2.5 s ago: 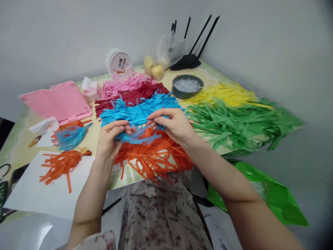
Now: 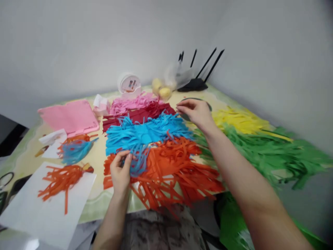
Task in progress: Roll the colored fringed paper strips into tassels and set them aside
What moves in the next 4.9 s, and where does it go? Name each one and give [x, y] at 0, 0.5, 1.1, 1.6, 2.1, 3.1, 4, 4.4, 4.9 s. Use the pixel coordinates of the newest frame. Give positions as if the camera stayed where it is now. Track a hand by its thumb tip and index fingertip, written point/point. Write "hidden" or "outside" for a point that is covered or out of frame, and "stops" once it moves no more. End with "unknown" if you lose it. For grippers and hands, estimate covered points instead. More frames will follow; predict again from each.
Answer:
blue fringed paper strip: [135, 162] [137, 169] [138, 174] [141, 175] [140, 175] [55, 191] stops
small clear plastic cap: [177, 107] [144, 169] [147, 171] [147, 169] [145, 171] hidden hidden hidden hidden
left hand: [131, 153]/[130, 153] [141, 168]/[142, 167] [146, 172]/[146, 172] [146, 171]/[144, 171] [147, 170]/[145, 169] [79, 176]/[81, 177] [139, 123]/[140, 119] [140, 123]/[141, 117] [140, 121]/[139, 117]
right hand: [178, 108]/[175, 109] [143, 168]/[145, 164] [147, 170]/[149, 170] [146, 169]/[147, 169] [149, 166]/[152, 168] [146, 161]/[143, 157] [149, 115]/[148, 117] [149, 118]/[148, 117] [148, 115]/[147, 115]

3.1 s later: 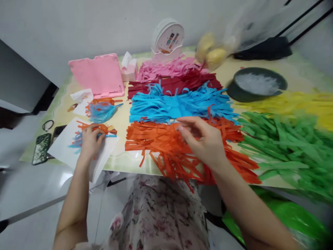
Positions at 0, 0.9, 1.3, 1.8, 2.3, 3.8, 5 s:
dark red fringed paper strip: [174, 84] [174, 84] [174, 84] [175, 76] [171, 72] [201, 110] [194, 114]
left hand: [103, 133]/[104, 135] [167, 92]/[169, 88] [169, 92]/[170, 86] [169, 90]/[168, 85] [160, 66]/[163, 62] [165, 105]/[172, 94] [175, 110]/[162, 116]
right hand: [179, 129]/[175, 124] [183, 83]/[180, 85] [182, 86]/[180, 85] [181, 82]/[180, 83] [169, 88]/[167, 80] [251, 106]/[231, 101] [213, 109]/[208, 110]

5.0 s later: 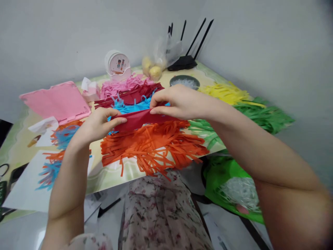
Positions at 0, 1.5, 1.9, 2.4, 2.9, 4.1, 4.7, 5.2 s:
dark red fringed paper strip: [137, 119] [147, 123] [144, 121] [144, 120] [143, 122] [143, 126] [144, 137] [141, 131]
left hand: [127, 120]/[121, 126] [132, 123]/[126, 122] [123, 128]/[127, 130] [130, 124]/[127, 121] [128, 125]/[127, 125] [130, 132]/[133, 132] [140, 138]/[142, 140] [131, 136]/[141, 135]
right hand: [150, 113]/[150, 114] [161, 116]/[162, 115] [166, 118]/[163, 124] [158, 119]/[156, 118] [158, 119]/[153, 119] [156, 125]/[155, 126] [158, 138]/[150, 145] [141, 138]/[142, 143]

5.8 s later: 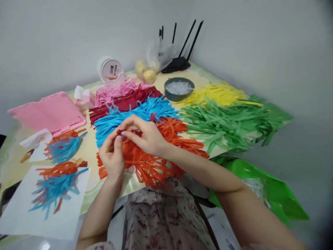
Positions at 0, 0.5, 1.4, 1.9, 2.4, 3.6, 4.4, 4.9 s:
dark red fringed paper strip: [125, 133] [122, 137] [130, 141] [130, 144] [131, 143] [128, 148] stops
small clear plastic cap: hidden hidden hidden hidden [174, 90] [136, 137] stops
left hand: [120, 135]/[122, 132] [109, 129]/[112, 132] [127, 131]/[126, 132] [128, 131]/[127, 133] [128, 132]/[127, 133] [132, 140]/[135, 138] [136, 140]/[137, 141] [136, 140]/[137, 142]
right hand: [121, 136]/[118, 136] [174, 94]/[176, 92] [178, 90]/[178, 89] [182, 89]/[180, 89] [169, 90]/[172, 89] [134, 138]/[136, 137] stops

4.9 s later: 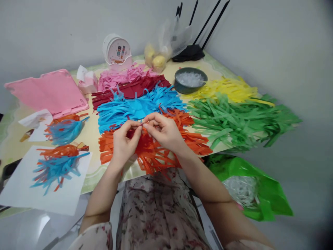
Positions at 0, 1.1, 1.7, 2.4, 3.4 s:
dark red fringed paper strip: [135, 133] [134, 132] [133, 129] [62, 131] [62, 128]
left hand: [142, 127]/[143, 128] [143, 126]/[138, 127] [142, 124]/[138, 125] [78, 124]/[78, 126] [129, 93]/[129, 93]
right hand: [142, 126]/[143, 125] [142, 126]/[142, 125] [145, 114]/[153, 120] [140, 102]/[140, 104] [140, 89]/[139, 89]

